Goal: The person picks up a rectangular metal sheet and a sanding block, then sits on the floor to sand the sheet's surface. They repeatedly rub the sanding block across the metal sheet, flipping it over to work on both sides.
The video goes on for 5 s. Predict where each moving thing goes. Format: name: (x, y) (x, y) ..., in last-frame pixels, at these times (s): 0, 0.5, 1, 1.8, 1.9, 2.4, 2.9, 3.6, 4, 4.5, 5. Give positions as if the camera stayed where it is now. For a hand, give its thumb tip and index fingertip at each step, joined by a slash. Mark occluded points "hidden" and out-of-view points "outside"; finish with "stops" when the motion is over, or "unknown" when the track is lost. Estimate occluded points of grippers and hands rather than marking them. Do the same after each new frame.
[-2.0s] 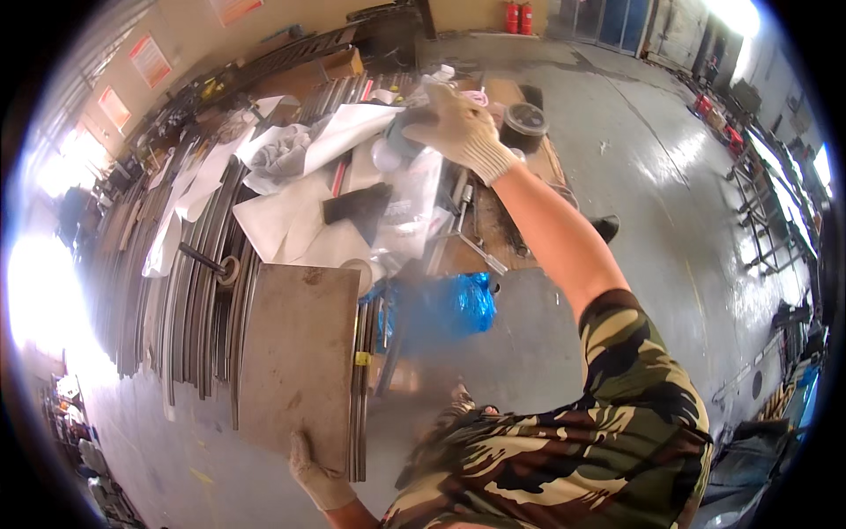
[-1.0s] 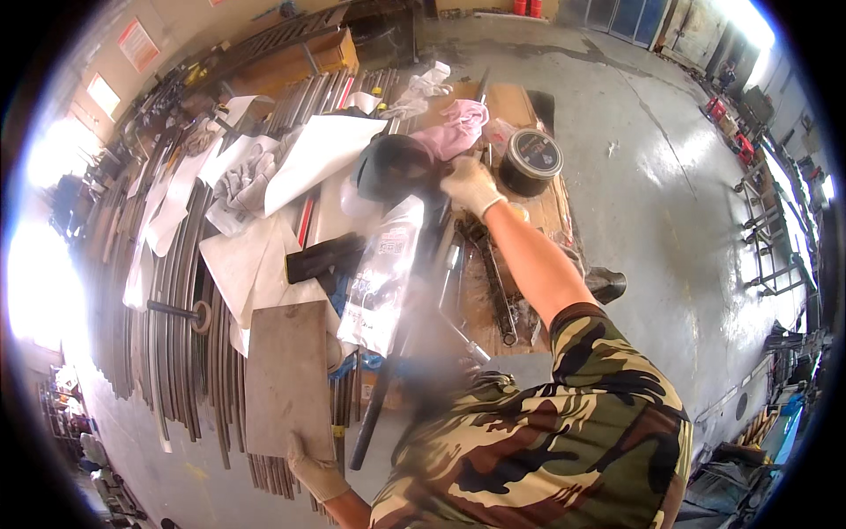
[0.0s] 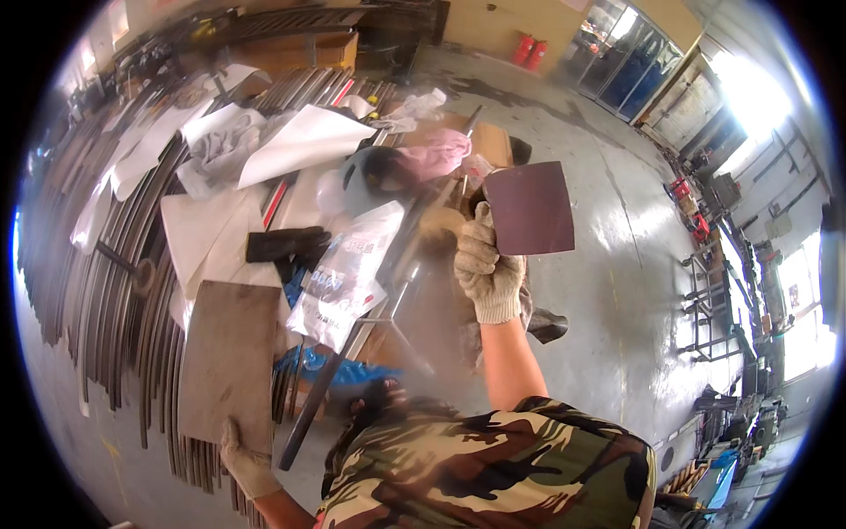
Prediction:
rectangular metal sheet: (229, 362) (223, 357) (194, 310) (611, 277) (612, 274) (635, 248) (650, 211) (662, 185) (672, 178) (684, 178) (698, 182)
maroon and blue sandpaper piece: (530, 209) (465, 262) (566, 354) (604, 409) (614, 401) (628, 395) (669, 319) (691, 257) (698, 233) (702, 227) (707, 209)
left hand: (224, 416)/(230, 408) (224, 416)/(222, 405) (252, 392)/(236, 373) (601, 306)/(590, 291) (605, 288)/(593, 282) (631, 243)/(625, 243) (650, 204)/(643, 207) (663, 178)/(657, 181) (671, 172)/(668, 173) (684, 174)/(681, 175) (697, 176)/(696, 178)
right hand: (498, 230)/(478, 207) (480, 279)/(483, 262) (544, 359)/(545, 340) (594, 425)/(596, 417) (608, 416)/(608, 409) (631, 394)/(628, 397) (670, 317)/(670, 316) (659, 304)/(656, 307) (700, 234)/(699, 233) (703, 228)/(703, 229) (709, 210)/(708, 212)

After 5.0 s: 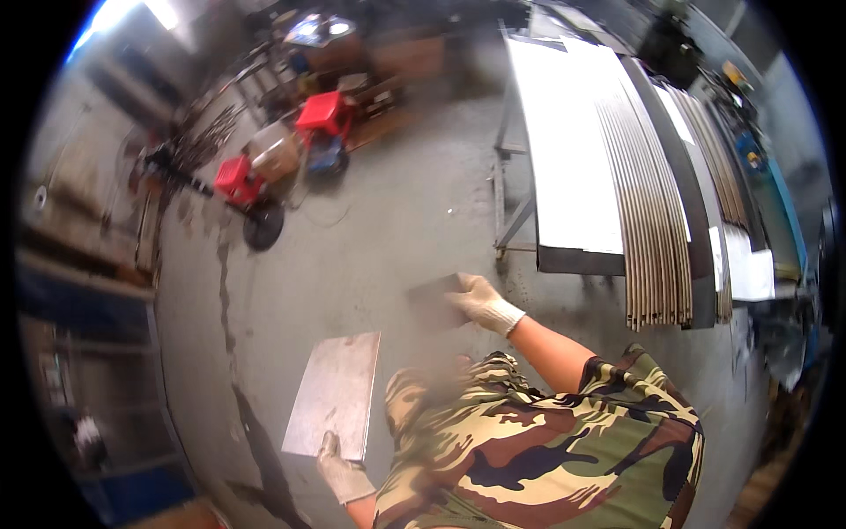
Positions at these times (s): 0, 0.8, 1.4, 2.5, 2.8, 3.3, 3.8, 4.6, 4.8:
rectangular metal sheet: (333, 395) (316, 222) (349, 151) (339, 114) (358, 109) (368, 94) (380, 82) (376, 95) (373, 92)
maroon and blue sandpaper piece: (438, 303) (400, 194) (413, 131) (386, 98) (406, 93) (414, 74) (420, 64) (406, 80) (401, 76)
left hand: (326, 428)/(333, 422) (271, 259)/(279, 257) (307, 157)/(314, 168) (310, 111)/(313, 122) (329, 107)/(334, 120) (337, 102)/(341, 111) (351, 95)/(350, 99) (351, 107)/(353, 113) (356, 102)/(354, 109)
right hand: (444, 295)/(443, 288) (388, 185)/(384, 187) (403, 126)/(401, 130) (378, 100)/(378, 103) (399, 92)/(398, 96) (408, 74)/(408, 77) (415, 62)/(416, 65) (401, 78)/(410, 79) (397, 74)/(404, 72)

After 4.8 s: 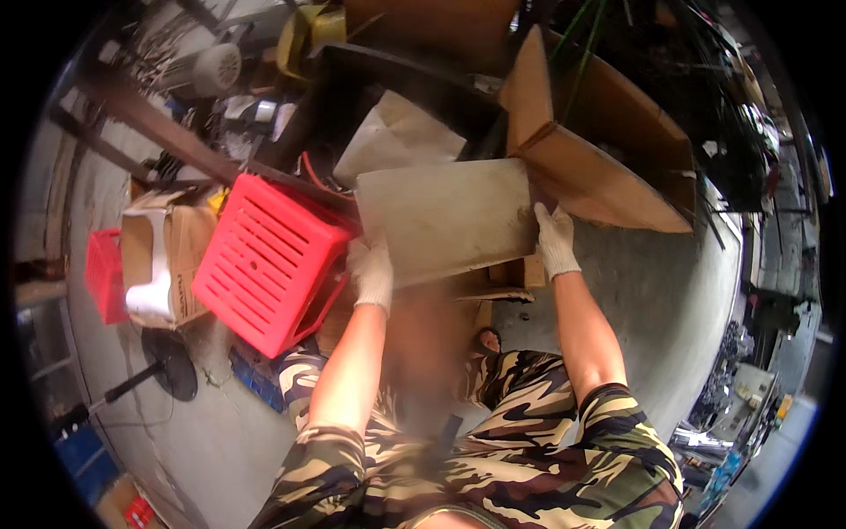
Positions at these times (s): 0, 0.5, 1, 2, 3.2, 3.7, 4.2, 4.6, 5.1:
rectangular metal sheet: (447, 218) (439, 222) (427, 227) (433, 221) (435, 216) (431, 219) (414, 215) (431, 209) (428, 218)
maroon and blue sandpaper piece: (541, 212) (514, 233) (496, 234) (530, 205) (393, 264) (519, 207) (494, 202) (369, 197) (420, 165)
left hand: (383, 234)/(370, 239) (379, 246)/(369, 244) (335, 225)/(322, 213) (378, 254)/(346, 233) (362, 220)/(372, 223) (359, 217)/(368, 225) (358, 238)/(350, 240) (375, 244)/(362, 234) (377, 249)/(363, 240)
right hand: (539, 206)/(551, 196) (520, 251)/(511, 238) (486, 259)/(488, 226) (525, 211)/(536, 198) (461, 269)/(464, 243) (497, 230)/(512, 208) (492, 224)/(493, 195) (386, 222)/(382, 198) (397, 196)/(390, 175)

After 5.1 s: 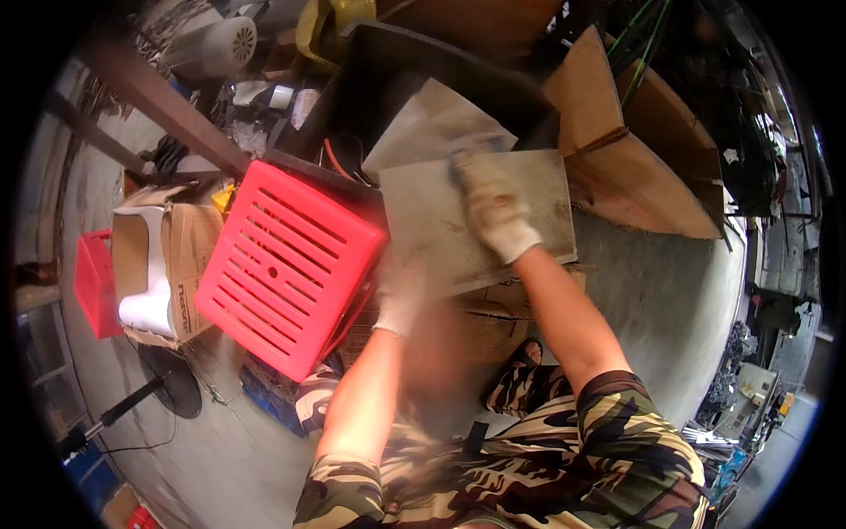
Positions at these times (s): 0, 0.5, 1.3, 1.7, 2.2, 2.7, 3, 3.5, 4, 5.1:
rectangular metal sheet: (476, 220) (483, 221) (466, 218) (478, 215) (483, 224) (488, 219) (491, 221) (493, 221) (484, 218) (484, 217)
maroon and blue sandpaper piece: (476, 161) (539, 172) (542, 201) (537, 179) (539, 178) (539, 209) (544, 217) (546, 179) (523, 242) (544, 233)
left hand: (420, 252)/(402, 243) (424, 245)/(408, 237) (414, 245)/(395, 240) (467, 257)/(438, 216) (482, 217)/(468, 164) (483, 218)/(465, 165) (481, 219)/(462, 163) (481, 214)/(464, 161) (464, 204)/(458, 162) (468, 201)/(459, 159)
right hand: (449, 194)/(442, 171) (494, 195)/(493, 168) (545, 225)/(543, 203) (542, 199)/(539, 164) (539, 205)/(535, 174) (545, 215)/(540, 186) (543, 224)/(541, 191) (541, 207)/(541, 178) (526, 246)/(525, 218) (533, 255)/(547, 224)

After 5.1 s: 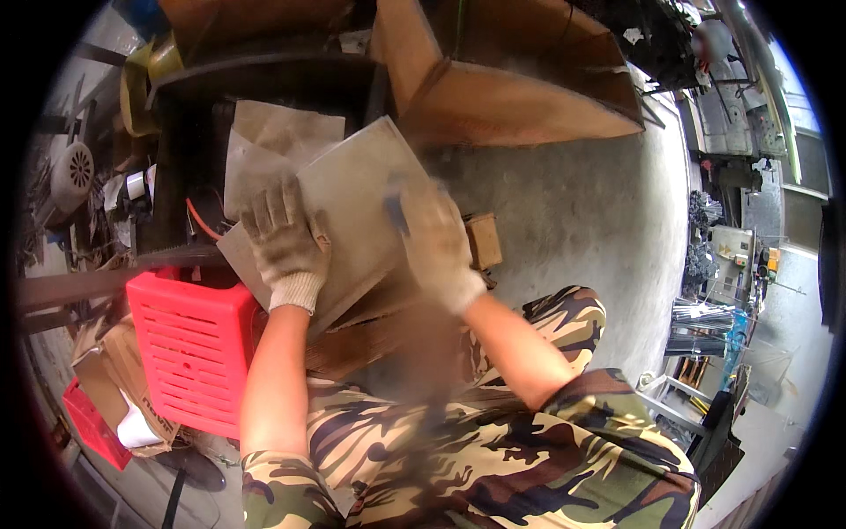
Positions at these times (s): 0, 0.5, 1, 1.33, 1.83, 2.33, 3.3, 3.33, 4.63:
maroon and blue sandpaper piece: (407, 208) (402, 221) (394, 218) (398, 233) (390, 178) (414, 224) (321, 178) (316, 197) (344, 212)
left hand: (312, 214)/(285, 178) (315, 216)/(286, 178) (314, 216)/(283, 181) (316, 214)/(285, 179) (314, 214)/(283, 179) (312, 216)/(282, 180) (310, 215)/(287, 179) (307, 215)/(286, 179) (292, 291)/(293, 289)
right hand: (404, 236)/(406, 198) (401, 242)/(400, 203) (393, 246)/(391, 210) (393, 258)/(393, 224) (388, 222)/(389, 180) (419, 245)/(408, 208) (341, 198)/(324, 170) (331, 201)/(312, 175) (338, 230)/(331, 205)

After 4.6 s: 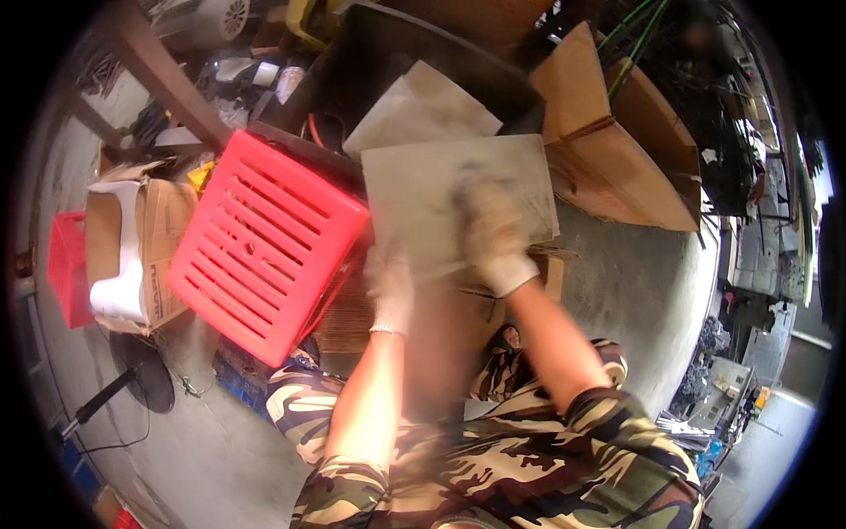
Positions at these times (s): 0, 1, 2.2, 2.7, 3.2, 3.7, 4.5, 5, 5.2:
maroon and blue sandpaper piece: (476, 194) (425, 235) (525, 222) (454, 254) (531, 221) (416, 274) (445, 240) (522, 178) (404, 242)
left hand: (393, 239)/(385, 242) (374, 242)/(384, 244) (371, 236)/(379, 233) (367, 236)/(376, 233) (369, 236)/(372, 233) (367, 239)/(376, 236) (364, 234)/(375, 229) (379, 234)/(372, 232) (372, 232)/(371, 234)
right hand: (465, 206)/(466, 184) (434, 248)/(417, 229) (514, 240)/(519, 220) (463, 273)/(453, 242) (507, 245)/(511, 218) (451, 271)/(448, 242) (463, 246)/(456, 229) (519, 189)/(514, 169) (422, 257)/(400, 242)

